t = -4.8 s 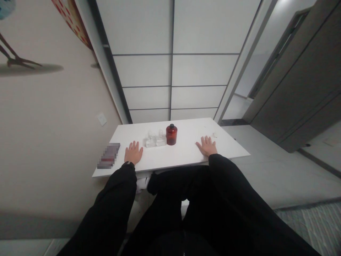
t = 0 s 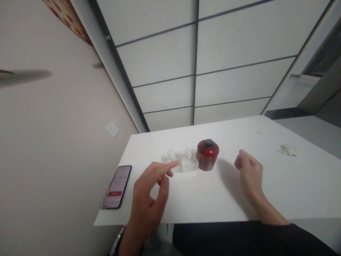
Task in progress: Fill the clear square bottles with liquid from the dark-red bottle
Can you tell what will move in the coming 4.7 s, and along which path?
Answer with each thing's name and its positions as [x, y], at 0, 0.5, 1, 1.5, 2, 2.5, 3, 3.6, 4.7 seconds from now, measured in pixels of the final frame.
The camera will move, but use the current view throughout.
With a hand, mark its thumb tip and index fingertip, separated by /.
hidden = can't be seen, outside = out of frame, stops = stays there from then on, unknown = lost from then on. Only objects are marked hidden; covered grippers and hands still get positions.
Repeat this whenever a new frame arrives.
clear square bottle: [170, 161] [172, 164] [174, 180] stops
clear pump top with tube: [170, 153] [170, 153] [173, 170] [165, 163] [167, 163] [169, 164] [169, 165] [169, 164] [163, 163]
left hand: [164, 180]/[175, 165] [176, 165]/[172, 153] [177, 183]/[174, 167] [168, 167]/[167, 163] [169, 167]/[168, 163] [171, 169]/[169, 164] [170, 168]/[168, 164] [171, 167]/[168, 163] [165, 167]/[164, 163]
right hand: [240, 149]/[240, 165] [235, 152]/[228, 158] [235, 153]/[228, 159] [238, 154]/[231, 159] stops

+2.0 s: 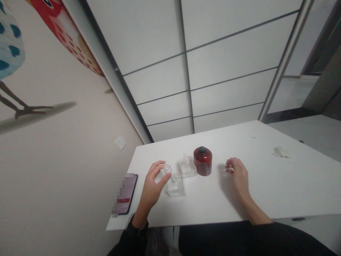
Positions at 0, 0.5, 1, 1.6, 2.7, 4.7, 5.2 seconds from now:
clear square bottle: [188, 169] [188, 169] [188, 169] [188, 169] [188, 169] [188, 168] [191, 176]
clear pump top with tube: [186, 159] [186, 159] [186, 159] [186, 159] [186, 159] [185, 159] [189, 167]
left hand: [169, 173]/[169, 169] [171, 174]/[169, 170] [170, 174]/[169, 170] [170, 173]/[169, 169] [166, 172]/[165, 169] [187, 169]/[185, 157] [189, 179]/[186, 166]

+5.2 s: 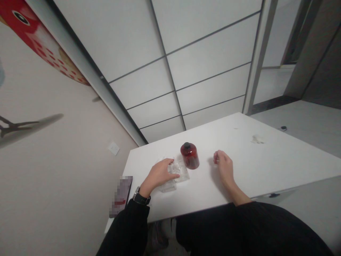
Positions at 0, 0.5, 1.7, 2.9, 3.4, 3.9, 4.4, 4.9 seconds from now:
clear square bottle: [181, 172] [181, 180] stops
clear pump top with tube: [177, 164] [178, 172] [170, 164] [171, 165] [168, 164] [163, 162] [159, 156] [164, 160]
left hand: [178, 175]/[176, 163] [178, 186]/[177, 169] [173, 166]/[174, 156] [173, 167]/[174, 161] [172, 166]/[171, 160] [166, 163]/[164, 159] [163, 159]/[160, 152] [169, 165]/[168, 157]

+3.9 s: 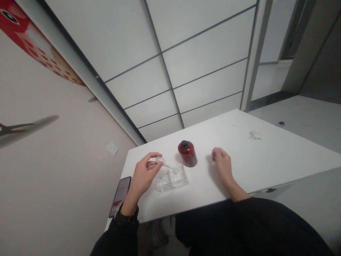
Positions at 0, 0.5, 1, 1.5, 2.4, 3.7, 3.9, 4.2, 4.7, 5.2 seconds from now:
clear square bottle: [178, 177] [178, 177] [178, 177] [178, 177] [178, 177] [178, 177] [178, 177] [178, 177] [181, 172] [177, 167]
dark-red bottle: [188, 154] [188, 154] [188, 154] [188, 156] [194, 168] [196, 167] [197, 167] [197, 168] [197, 172] [199, 176]
small black cap: [184, 144] [184, 144] [184, 144] [185, 146] [187, 153] [180, 149] stops
left hand: [163, 162]/[161, 158] [161, 158]/[158, 151] [167, 164]/[166, 156] [185, 148]/[191, 143] [194, 155]/[192, 151] [179, 152]/[183, 149] [180, 152]/[183, 148] [181, 166]/[181, 157] [180, 180]/[181, 164] [164, 180]/[151, 158]
right hand: [214, 148]/[213, 156] [214, 148]/[212, 156] [213, 147]/[211, 155] [187, 161]/[191, 144] [190, 172]/[189, 153] [194, 176]/[192, 156] [195, 177]/[192, 157] [195, 176]/[194, 157] [195, 181]/[192, 160] [198, 184]/[197, 164]

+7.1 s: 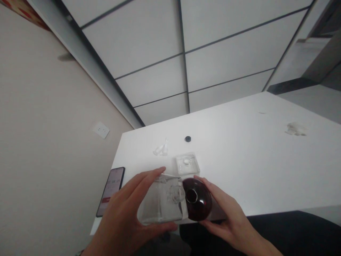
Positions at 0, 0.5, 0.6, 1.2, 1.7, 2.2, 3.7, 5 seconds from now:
left hand: [173, 219]/[164, 171] [171, 215]/[171, 167] [172, 217]/[172, 167] [171, 215]/[174, 165] [166, 214]/[176, 167] [160, 211]/[176, 166] [163, 206]/[180, 167] [166, 204]/[177, 173]

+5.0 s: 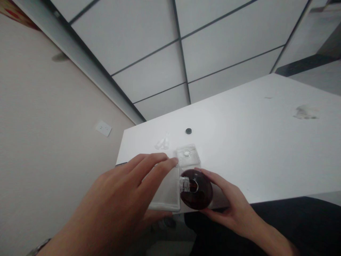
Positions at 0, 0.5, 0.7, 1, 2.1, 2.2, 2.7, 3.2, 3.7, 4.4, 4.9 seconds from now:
clear square bottle: [166, 189] [167, 190] [167, 190] [168, 190] [172, 191] [173, 191] [176, 192] [183, 193] [192, 195] [199, 195] [202, 196]
left hand: [165, 195]/[174, 165] [166, 199]/[174, 165] [170, 199]/[175, 165] [172, 198]/[174, 166] [164, 187]/[180, 164] [164, 188]/[181, 165] [161, 187]/[185, 167] [166, 190]/[192, 166] [162, 188]/[194, 170] [170, 182]/[193, 172] [173, 195]/[198, 173]

